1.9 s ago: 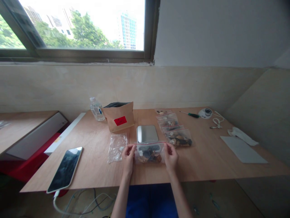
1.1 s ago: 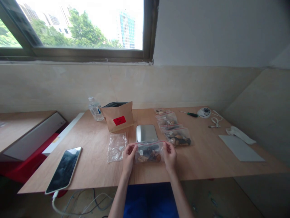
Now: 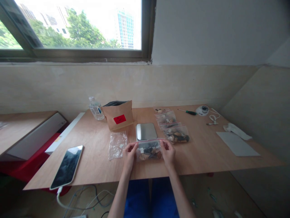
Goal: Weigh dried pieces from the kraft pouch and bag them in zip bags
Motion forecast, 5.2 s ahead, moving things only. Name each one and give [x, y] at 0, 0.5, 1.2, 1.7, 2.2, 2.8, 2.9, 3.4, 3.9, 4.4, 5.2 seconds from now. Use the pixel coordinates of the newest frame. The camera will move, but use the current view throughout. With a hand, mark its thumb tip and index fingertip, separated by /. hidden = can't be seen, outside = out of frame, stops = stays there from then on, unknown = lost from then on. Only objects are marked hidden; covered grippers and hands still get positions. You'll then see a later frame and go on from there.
left hand: [138, 145]/[138, 145] [139, 145]/[140, 145] [139, 146]/[139, 146] [141, 146]/[141, 147] [140, 147]/[140, 147] [142, 148]/[142, 148] [142, 148]/[142, 148] [143, 148]/[143, 147] stops
right hand: [161, 142]/[160, 142] [160, 142]/[159, 141] [160, 143]/[159, 142] [157, 144]/[156, 143] [156, 144]/[155, 144] [154, 146]/[153, 146] [154, 146]/[153, 146] [152, 147]/[151, 146] [152, 145]/[151, 145] [151, 146]/[150, 147] [148, 147]/[148, 149]

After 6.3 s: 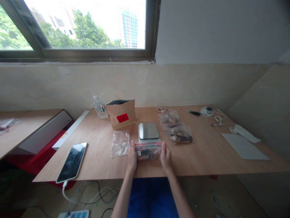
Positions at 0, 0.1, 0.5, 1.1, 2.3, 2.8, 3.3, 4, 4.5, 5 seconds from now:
filled clear zip bag: [149, 151] [149, 150] [165, 152] [184, 146] [181, 137] stops
kraft pouch with red label: [122, 114] [122, 114] [122, 114] [122, 114] [127, 124] stops
left hand: [133, 142]/[140, 148] [134, 142]/[142, 146] [135, 142]/[142, 145] [132, 132]/[133, 128] [124, 125]/[126, 123] [131, 130]/[133, 127] [128, 126]/[128, 123] [125, 129]/[127, 125] [124, 127]/[127, 125] [122, 123]/[125, 121]
right hand: [163, 143]/[156, 147] [165, 143]/[157, 146] [180, 140]/[174, 147] [177, 146]/[184, 139] [127, 136]/[127, 140] unknown

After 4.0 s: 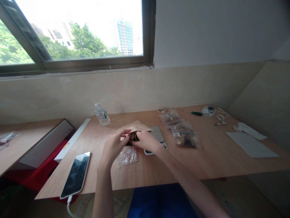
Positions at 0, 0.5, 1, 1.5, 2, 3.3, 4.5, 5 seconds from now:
kraft pouch with red label: [134, 129] [133, 130] [133, 130] [133, 129] [134, 129] [129, 123] stops
handful of dried pieces: [134, 137] [134, 137] [133, 134] [134, 133] [137, 133] [152, 132] stops
pale dried slices: hidden hidden [133, 137] [132, 138] [133, 137] [148, 139] stops
left hand: [129, 135]/[131, 131] [129, 133]/[130, 130] [126, 129]/[129, 127] [127, 129]/[129, 127] [129, 129]/[130, 128] [116, 114]/[115, 113] [118, 115]/[117, 115] [118, 116]/[118, 116]
right hand: [130, 141]/[132, 139] [137, 141]/[131, 138] [135, 138]/[129, 138] [135, 139]/[131, 139] [137, 138]/[134, 138] [153, 135]/[151, 131] [140, 146]/[136, 142] [121, 184]/[120, 182]

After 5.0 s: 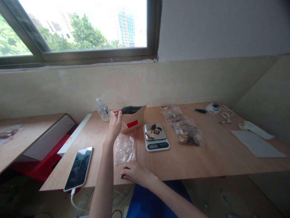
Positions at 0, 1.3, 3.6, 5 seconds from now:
kraft pouch with red label: [132, 119] [134, 121] [136, 124] [136, 125]
curved brown dried piece: [123, 176] [159, 135] stops
left hand: [120, 112]/[120, 111] [126, 120]/[129, 115] [129, 129]/[133, 123] [129, 128]/[133, 124]
right hand: [123, 178]/[122, 177] [163, 125]/[164, 126] [133, 134]/[128, 135] [160, 124]/[158, 123]

